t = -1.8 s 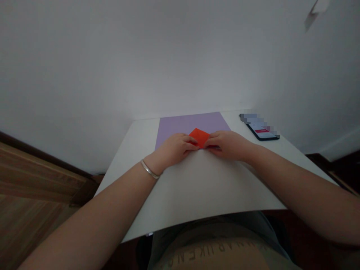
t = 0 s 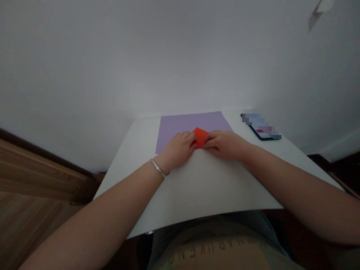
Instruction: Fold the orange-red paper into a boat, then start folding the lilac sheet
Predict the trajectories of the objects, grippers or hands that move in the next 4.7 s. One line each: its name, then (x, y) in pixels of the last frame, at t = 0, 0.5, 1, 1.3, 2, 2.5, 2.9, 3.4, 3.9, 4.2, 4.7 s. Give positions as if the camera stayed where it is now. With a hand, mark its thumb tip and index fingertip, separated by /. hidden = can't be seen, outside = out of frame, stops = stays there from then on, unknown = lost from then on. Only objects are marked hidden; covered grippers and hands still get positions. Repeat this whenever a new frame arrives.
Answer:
orange-red folded paper: (200, 139) (201, 141) (200, 143) (199, 141) (202, 133) (201, 142) (201, 143) (204, 146) (203, 142) stops
left hand: (196, 145)/(195, 141) (186, 147)/(189, 136) (176, 151)/(183, 140) (180, 145)/(184, 142) (190, 138)/(189, 131) (198, 141)/(199, 139) (191, 140)/(195, 138) (187, 147)/(190, 145) (183, 142)/(182, 143) (188, 142)/(189, 140) (186, 140)/(188, 130)
right hand: (209, 147)/(202, 150) (226, 146)/(218, 150) (235, 145)/(232, 148) (230, 135)/(229, 137) (211, 139)/(207, 119) (205, 139)/(200, 139) (210, 138)/(202, 136) (220, 142)/(213, 140) (226, 132)/(219, 130) (218, 133)/(212, 124) (219, 148)/(212, 142)

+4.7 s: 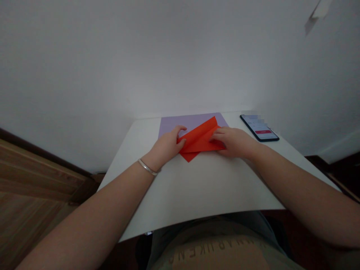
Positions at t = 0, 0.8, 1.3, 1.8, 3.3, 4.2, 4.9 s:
left hand: (184, 140)/(186, 130) (187, 147)/(193, 145) (189, 146)/(193, 139) (190, 146)/(194, 138) (195, 154)/(195, 151) (195, 155)/(197, 148) (195, 153)/(198, 148)
right hand: (217, 149)/(210, 143) (207, 149)/(205, 135) (206, 153)/(200, 139) (205, 155)/(199, 149) (200, 151)/(201, 151) stops

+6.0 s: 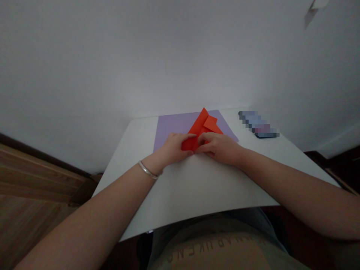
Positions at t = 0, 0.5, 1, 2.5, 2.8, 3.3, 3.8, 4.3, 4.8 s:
orange-red folded paper: (201, 131) (202, 133) (202, 131) (207, 133) (205, 131) (201, 128) (195, 131) (187, 133) (187, 136)
left hand: (191, 152)/(195, 137) (189, 151)/(193, 132) (194, 148)/(196, 140) (195, 150)/(204, 145) (194, 151)/(204, 139) (189, 142)/(198, 122) (192, 144)/(203, 138) (196, 144)/(197, 141) (187, 140)/(192, 134)
right hand: (202, 150)/(194, 153) (209, 151)/(204, 154) (211, 147)/(204, 151) (219, 142)/(207, 139) (220, 133)/(212, 135) (213, 134)/(213, 104) (207, 143)/(200, 121) (204, 151)/(195, 139) (212, 146)/(210, 147)

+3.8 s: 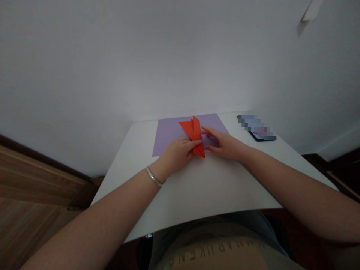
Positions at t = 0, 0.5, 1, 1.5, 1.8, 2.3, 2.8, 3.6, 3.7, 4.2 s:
orange-red folded paper: (195, 136) (188, 138) (187, 141) stops
left hand: (192, 149)/(202, 143) (196, 149)/(197, 146) (188, 144)/(192, 139) (194, 151)/(200, 142) (201, 158)/(203, 154) (200, 158)/(203, 155) (200, 159)/(203, 157) (200, 159)/(207, 156) (199, 159)/(206, 157) (199, 160)/(203, 156)
right hand: (207, 148)/(199, 126) (204, 156)/(195, 144) (211, 150)/(209, 152) (206, 151)/(203, 151) (207, 153)/(206, 155) (207, 150)/(211, 152) (209, 150)/(214, 150) (213, 150)/(221, 146) (216, 150)/(222, 147) (206, 150)/(208, 139)

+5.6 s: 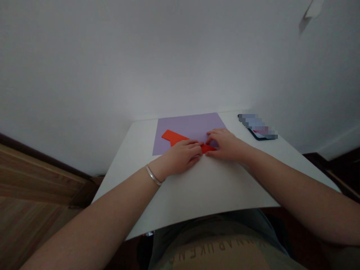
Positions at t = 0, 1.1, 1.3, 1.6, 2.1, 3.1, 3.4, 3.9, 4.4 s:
orange-red folded paper: (187, 141) (189, 134) (193, 135) (196, 142) (199, 144) (196, 145) (195, 143) stops
left hand: (199, 157)/(201, 155) (193, 140)/(202, 127) (191, 135)/(197, 118) (194, 149)/(193, 124) (197, 155)/(201, 152) (194, 146)/(193, 146) (201, 157)/(200, 151) (198, 153)/(193, 153) (198, 153)/(202, 149)
right hand: (206, 152)/(207, 145) (215, 136)/(210, 135) (220, 134)/(217, 135) (223, 134)/(220, 135) (210, 145)/(203, 140) (208, 155)/(199, 145) (211, 145)/(208, 145) (211, 144)/(208, 144) (211, 142)/(207, 141)

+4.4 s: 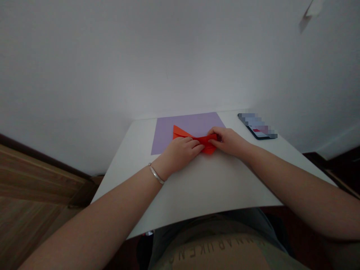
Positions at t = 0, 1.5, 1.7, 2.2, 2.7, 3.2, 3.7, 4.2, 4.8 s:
left hand: (199, 152)/(202, 148) (198, 153)/(196, 152) (198, 153)/(196, 153) (197, 155)/(203, 150) (201, 156)/(201, 153) (199, 155)/(200, 153) (199, 155)/(200, 154) (198, 155)/(200, 153) (200, 155)/(207, 151)
right hand: (211, 141)/(208, 140) (206, 148)/(205, 147) (206, 147)/(207, 148) (208, 146)/(211, 147) (211, 147)/(212, 146) (213, 146)/(211, 149) (211, 146)/(208, 148) (213, 148)/(207, 148) (219, 149)/(214, 152)

